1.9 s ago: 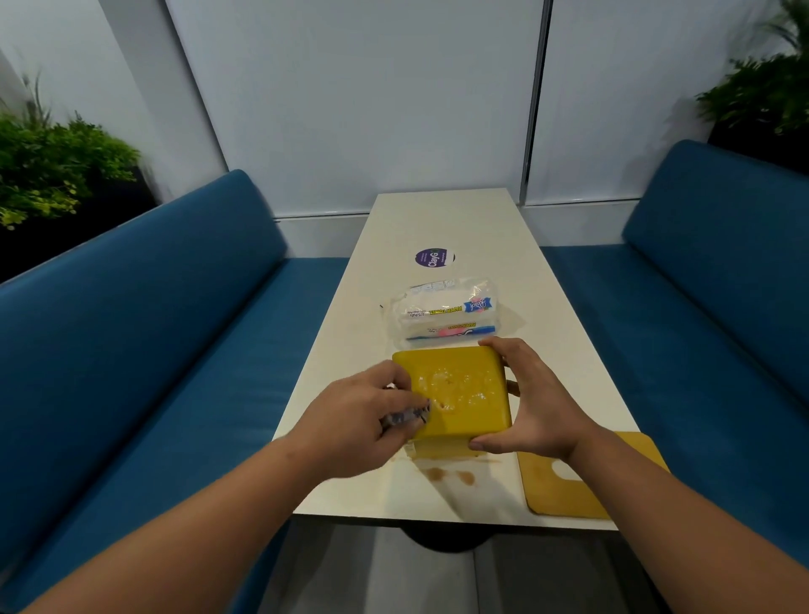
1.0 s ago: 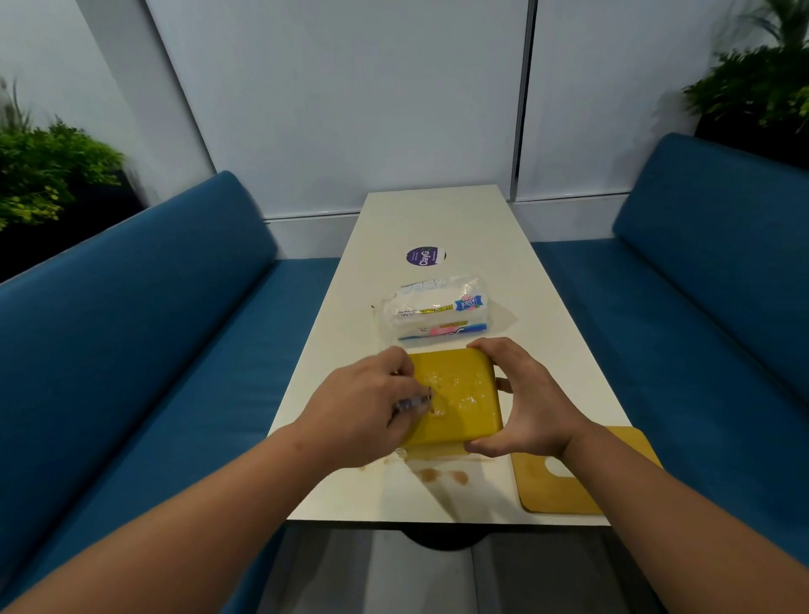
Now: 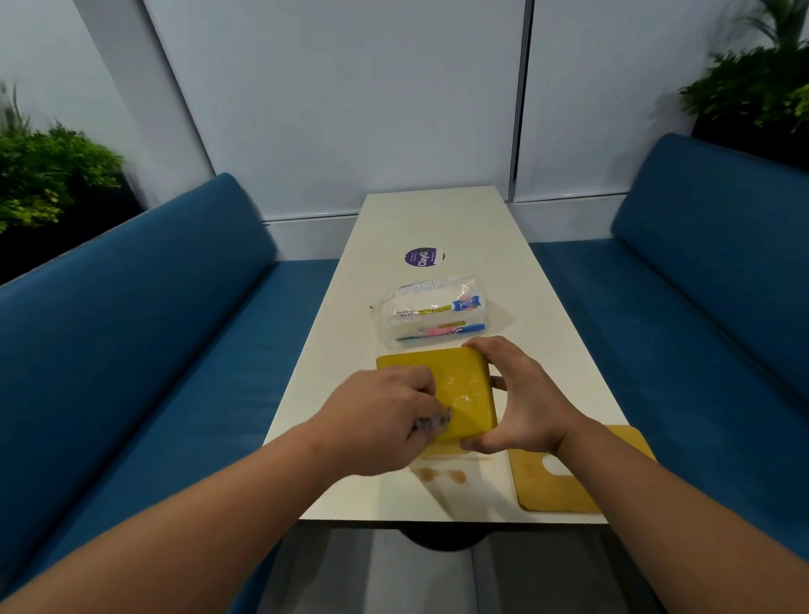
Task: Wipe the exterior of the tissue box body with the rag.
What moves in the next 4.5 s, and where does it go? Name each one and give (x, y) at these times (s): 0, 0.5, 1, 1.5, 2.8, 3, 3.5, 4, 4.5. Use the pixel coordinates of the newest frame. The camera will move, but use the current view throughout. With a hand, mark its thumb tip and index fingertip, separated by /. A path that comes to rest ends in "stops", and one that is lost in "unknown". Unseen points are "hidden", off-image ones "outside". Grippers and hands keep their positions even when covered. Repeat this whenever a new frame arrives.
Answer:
yellow tissue box body: (445, 395) (437, 397) (427, 385) (434, 398) (435, 394) (439, 391) (422, 385) (414, 384) (401, 407)
gray rag: (431, 422) (399, 372) (399, 353) (446, 361) (435, 372) (438, 378) (400, 332) (328, 392) (353, 392)
left hand: (447, 418)/(459, 409) (414, 362)/(419, 351) (411, 347)/(415, 334) (453, 358)/(458, 347) (445, 370)/(452, 365) (442, 376)/(451, 369) (410, 321)/(407, 310) (400, 324)/(393, 322) (408, 313)/(411, 309)
right hand: (456, 441)/(459, 342) (452, 437)/(459, 337) (435, 430)/(443, 326) (430, 429)/(432, 328) (428, 430)/(434, 326) (429, 430)/(435, 325) (427, 429)/(435, 322) (431, 429)/(446, 326) (432, 454)/(455, 357)

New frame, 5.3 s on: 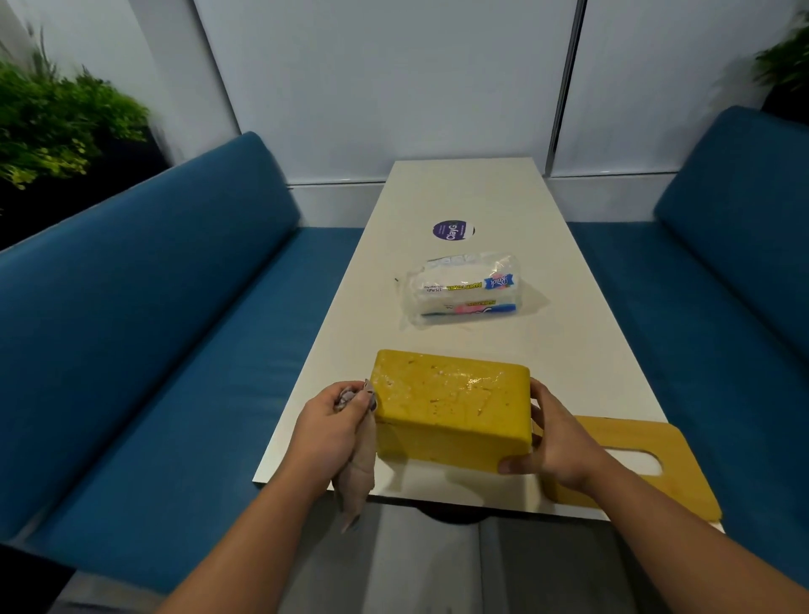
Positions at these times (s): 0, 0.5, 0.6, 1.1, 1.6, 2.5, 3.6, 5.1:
gray rag: (356, 453) (390, 404) (412, 411) (466, 428) (501, 427) (437, 423) (353, 412) (379, 342)
left hand: (365, 391)/(371, 386) (405, 396)/(405, 382) (427, 409)/(424, 389) (482, 426)/(478, 416) (506, 430)/(507, 423) (444, 420)/(447, 414) (365, 409)/(368, 404) (396, 333)/(395, 332)
right hand: (497, 477)/(507, 379) (497, 446)/(508, 349) (498, 444)/(506, 352) (499, 445)/(504, 356) (504, 445)/(505, 357) (500, 450)/(505, 359) (502, 452)/(503, 358) (423, 415)/(436, 350)

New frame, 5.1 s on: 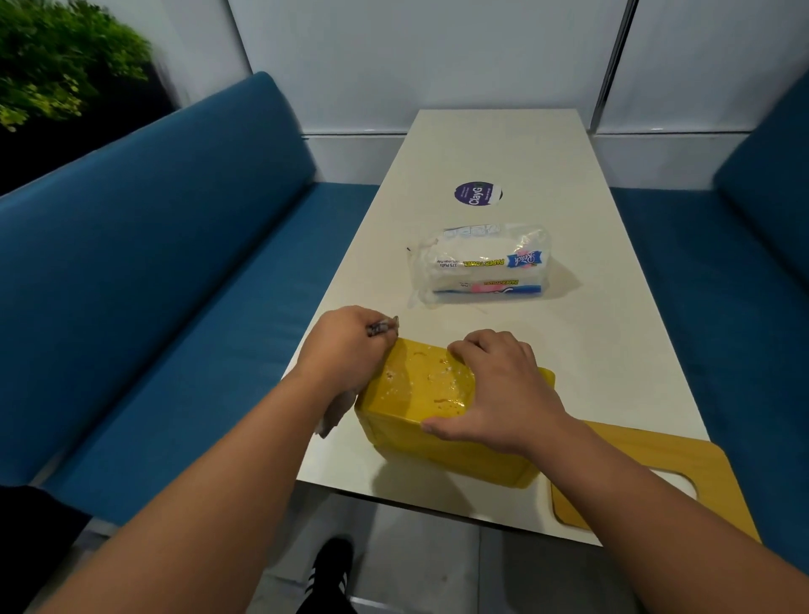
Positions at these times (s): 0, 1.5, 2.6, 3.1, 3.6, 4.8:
yellow tissue box body: (440, 409) (443, 409) (444, 405) (445, 407) (446, 407) (463, 412)
gray rag: (377, 329) (395, 325) (378, 327) (395, 377) (396, 356) (395, 357)
left hand: (395, 320)/(396, 318) (410, 328)/(415, 322) (391, 332)/(391, 328) (407, 377)/(423, 370) (407, 351)/(414, 344) (407, 349)/(410, 341)
right hand: (418, 424)/(442, 343) (419, 423)/(443, 341) (420, 421)/(448, 339) (420, 423)/(448, 341) (420, 422)/(448, 338) (495, 459)/(514, 339)

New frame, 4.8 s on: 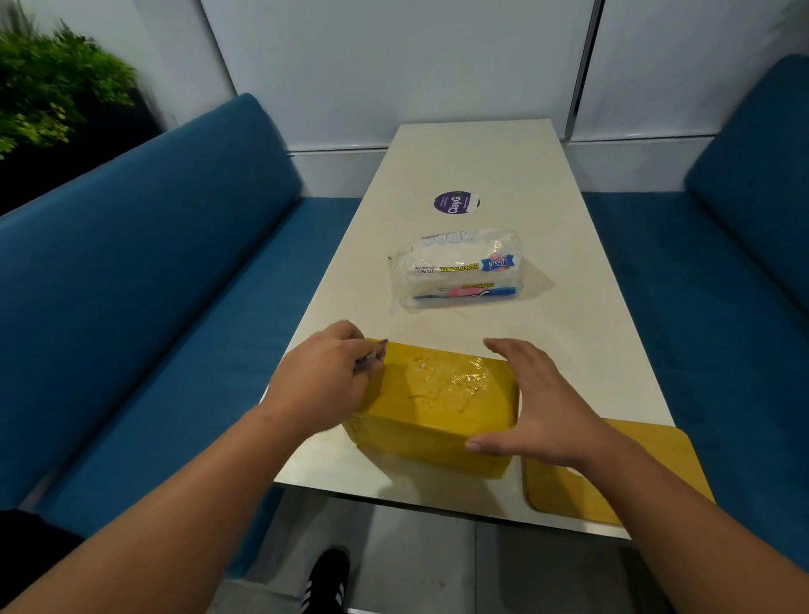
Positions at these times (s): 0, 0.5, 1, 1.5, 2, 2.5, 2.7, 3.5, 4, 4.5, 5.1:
yellow tissue box body: (434, 406) (432, 400) (435, 404) (427, 391) (421, 401) (408, 399) (404, 397) (408, 396) (427, 389) (436, 404) (424, 392)
gray rag: (369, 358) (430, 416) (420, 408) (489, 425) (483, 375) (505, 368) (501, 373) (509, 377) (469, 405) (418, 402) (462, 406)
left hand: (379, 349)/(384, 343) (442, 413)/(436, 413) (432, 399)/(426, 408) (501, 417)/(494, 417) (501, 368)/(492, 366) (509, 369)/(498, 365) (510, 369)/(483, 378) (517, 368)/(500, 374) (481, 402)/(465, 409) (428, 402)/(413, 411) (471, 401)/(462, 402)
right hand: (463, 448)/(480, 337) (475, 451)/(494, 353) (475, 450)/(494, 354) (481, 452)/(494, 353) (478, 454)/(498, 357) (482, 455)/(500, 353) (480, 453)/(498, 359) (479, 450)/(497, 357) (480, 452)/(500, 355) (472, 449)/(490, 353) (473, 450)/(489, 354)

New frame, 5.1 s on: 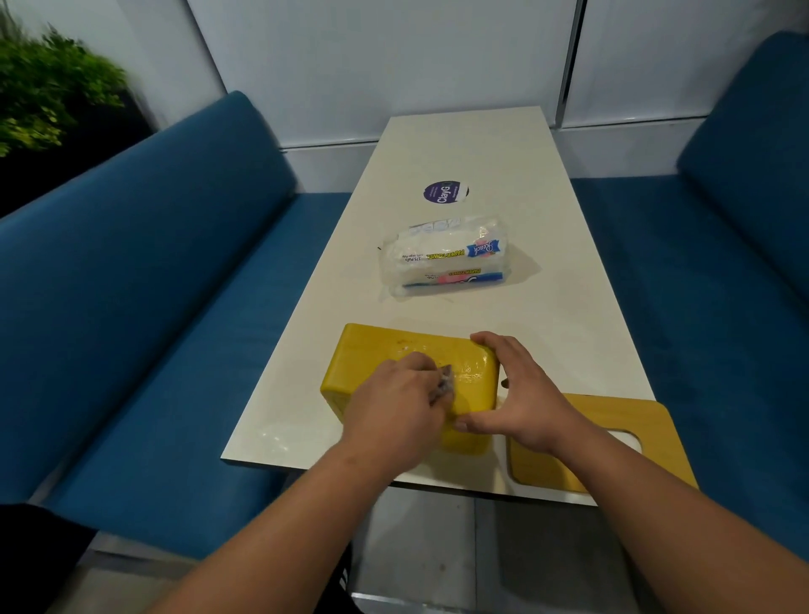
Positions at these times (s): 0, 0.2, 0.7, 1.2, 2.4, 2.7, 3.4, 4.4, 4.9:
yellow tissue box body: (407, 372) (418, 384) (418, 386) (416, 387) (423, 391) (422, 391) (418, 391) (396, 379) (397, 372)
gray rag: (442, 384) (404, 373) (370, 355) (393, 360) (429, 334) (427, 340) (447, 356) (479, 346) (481, 389)
left hand: (450, 377)/(443, 380) (414, 367)/(402, 379) (376, 343)/(363, 372) (403, 351)/(387, 370) (433, 333)/(432, 322) (431, 339)/(431, 330) (451, 356)/(445, 353) (490, 339)/(480, 339) (489, 393)/(485, 386)

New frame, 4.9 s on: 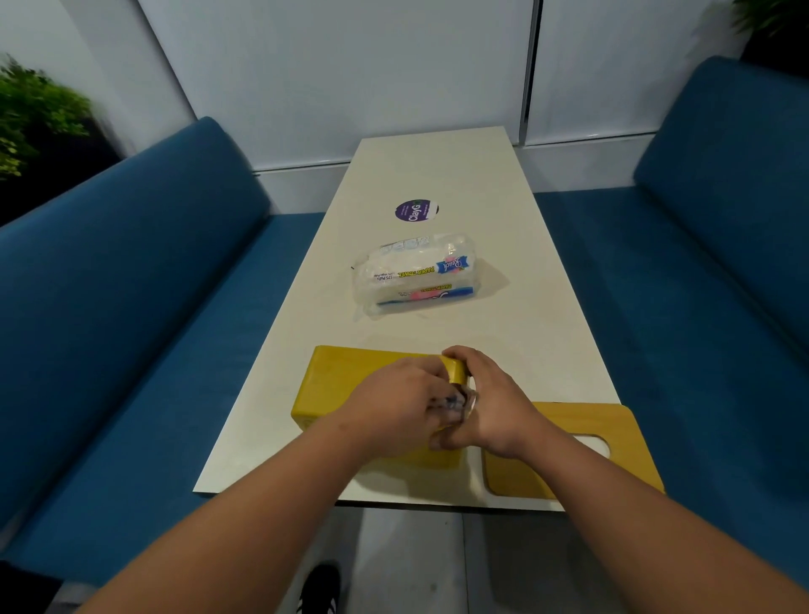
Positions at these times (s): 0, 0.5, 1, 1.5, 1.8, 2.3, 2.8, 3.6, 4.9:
yellow tissue box body: (369, 391) (386, 402) (377, 404) (367, 406) (392, 408) (386, 407) (370, 413) (340, 351) (352, 362)
gray rag: (451, 404) (393, 390) (424, 375) (439, 366) (366, 350) (314, 359) (245, 463) (201, 412) (275, 369)
left hand: (458, 407)/(455, 401) (405, 389)/(395, 395) (430, 361)/(425, 369) (440, 356)/(433, 362) (364, 337)/(361, 350) (320, 350)/(312, 366) (268, 375)/(258, 412) (222, 327)/(228, 351) (292, 355)/(296, 367)
right hand: (432, 442)/(442, 349) (429, 443)/(440, 351) (430, 445)/(440, 351) (430, 443)/(440, 351) (427, 442)/(440, 352) (426, 442)/(440, 352) (363, 429)/(376, 319) (354, 397)/(379, 283) (364, 419)/(395, 310)

